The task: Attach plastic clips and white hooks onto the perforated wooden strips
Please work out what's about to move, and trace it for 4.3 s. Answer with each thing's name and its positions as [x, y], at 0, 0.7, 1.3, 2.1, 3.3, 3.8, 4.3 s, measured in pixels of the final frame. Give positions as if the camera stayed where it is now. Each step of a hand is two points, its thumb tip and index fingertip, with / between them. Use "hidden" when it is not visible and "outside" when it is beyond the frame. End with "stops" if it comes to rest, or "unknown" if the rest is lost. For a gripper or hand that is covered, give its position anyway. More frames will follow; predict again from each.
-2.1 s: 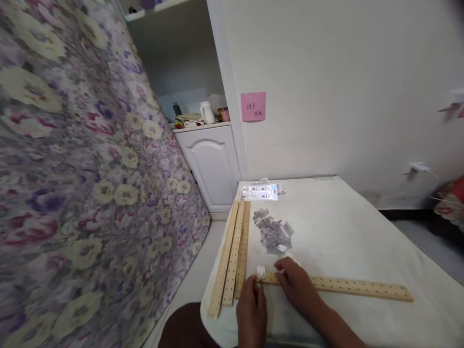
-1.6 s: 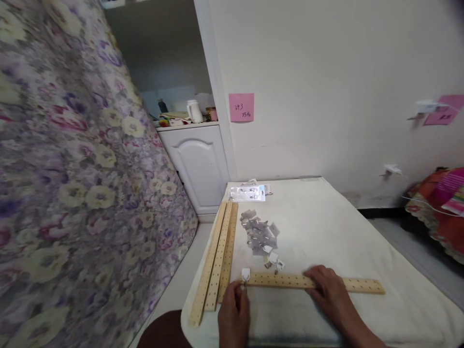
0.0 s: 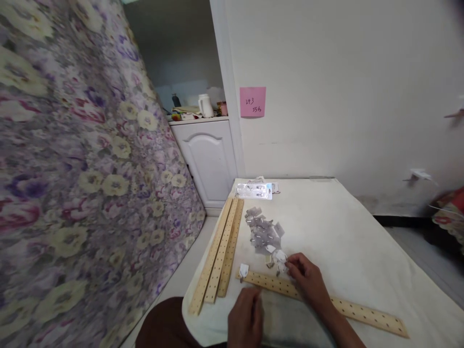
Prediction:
white plastic hook: [281, 257] [266, 280] [267, 287] [264, 278] stops
left hand: [259, 301]/[264, 297] [266, 289]/[271, 292] [266, 290]/[263, 302] [261, 296]/[265, 290] [262, 298]/[266, 285] [263, 296]/[266, 283] [263, 295]/[267, 281]
right hand: [288, 263]/[288, 266] [272, 295]/[274, 298] [272, 283]/[268, 277] [268, 272]/[264, 275] [271, 272]/[267, 276] stops

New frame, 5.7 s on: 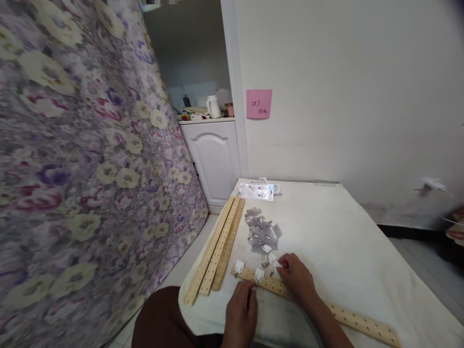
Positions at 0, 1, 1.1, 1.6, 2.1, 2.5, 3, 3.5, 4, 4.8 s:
white plastic hook: [277, 265] [290, 282] [290, 282] [290, 281] [291, 281] [292, 282] [290, 285] [286, 287] stops
left hand: [254, 293]/[257, 287] [255, 294]/[254, 287] [259, 292]/[255, 281] [259, 286]/[260, 274] [258, 285]/[260, 274] [258, 286]/[254, 269] [283, 317]/[289, 304] [280, 307]/[286, 289] stops
right hand: [282, 268]/[280, 265] [293, 279]/[291, 277] [293, 279]/[291, 277] [294, 278]/[292, 278] [294, 278]/[292, 278] [295, 278]/[293, 276] [293, 280]/[288, 279] [290, 280]/[286, 279] stops

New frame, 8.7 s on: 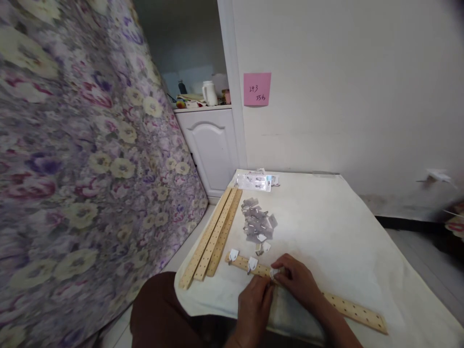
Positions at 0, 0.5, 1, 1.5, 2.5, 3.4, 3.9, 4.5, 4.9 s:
perforated wooden strip: [299, 287] [299, 287] [299, 287] [299, 287] [299, 287] [290, 283] stops
white plastic hook: [262, 238] [262, 238] [262, 238] [262, 238] [262, 238] [262, 238] [265, 240] [279, 271] [286, 285]
left hand: [270, 289]/[274, 284] [271, 289]/[276, 284] [272, 290]/[276, 284] [272, 289]/[276, 284] [269, 295]/[268, 298] [266, 297]/[267, 298] unknown
right hand: [280, 276]/[274, 270] [280, 276]/[274, 270] [278, 277]/[274, 270] [279, 277]/[274, 270] [294, 290]/[291, 283] [281, 260]/[279, 257] [268, 238]/[271, 238] [285, 271]/[291, 272] [289, 280]/[290, 279]

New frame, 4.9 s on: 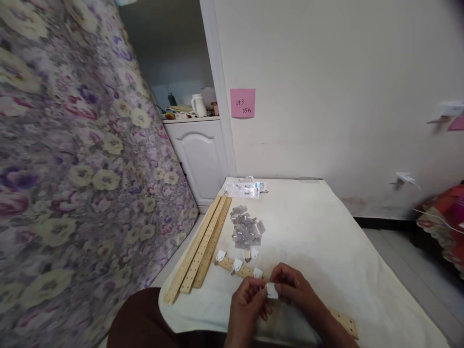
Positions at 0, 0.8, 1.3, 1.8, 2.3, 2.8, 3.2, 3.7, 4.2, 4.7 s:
white plastic hook: [271, 290] [282, 285] stops
left hand: [268, 287]/[266, 288] [277, 321]/[284, 322] [274, 311]/[281, 307] [272, 313]/[279, 295] [270, 312]/[280, 291] [269, 311]/[281, 290] [269, 311]/[281, 288] [269, 308]/[282, 288] [275, 305]/[279, 288] [276, 300]/[279, 287]
right hand: [273, 285]/[275, 284] [285, 280]/[279, 279] [284, 280]/[278, 279] [284, 280]/[278, 280] [285, 280]/[278, 280] [284, 279]/[278, 280] [284, 279]/[278, 280] [285, 284]/[279, 281] [287, 290]/[278, 280] [287, 289]/[278, 280]

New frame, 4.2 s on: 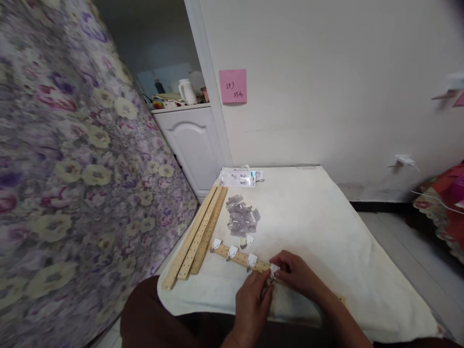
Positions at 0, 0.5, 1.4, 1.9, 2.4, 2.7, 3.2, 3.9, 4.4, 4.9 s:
white plastic hook: [250, 240] [250, 240] [250, 240] [250, 240] [245, 244] [245, 241] [278, 246] [273, 270] [277, 281] [281, 278]
left hand: [268, 288]/[272, 272] [269, 284]/[272, 272] [268, 286]/[271, 273] [262, 294]/[265, 296] [261, 298]/[261, 301] [261, 297]/[260, 301] [259, 296]/[263, 299] [280, 275]/[277, 265] [286, 282]/[286, 279] [289, 288]/[283, 287]
right hand: [279, 274]/[271, 265] [279, 273]/[271, 265] [280, 275]/[270, 262] [279, 254]/[277, 256] [246, 248]/[242, 246] [249, 242]/[246, 243] [281, 238]/[280, 241] [279, 271]/[283, 269] [278, 275]/[283, 274] [284, 278]/[288, 279]

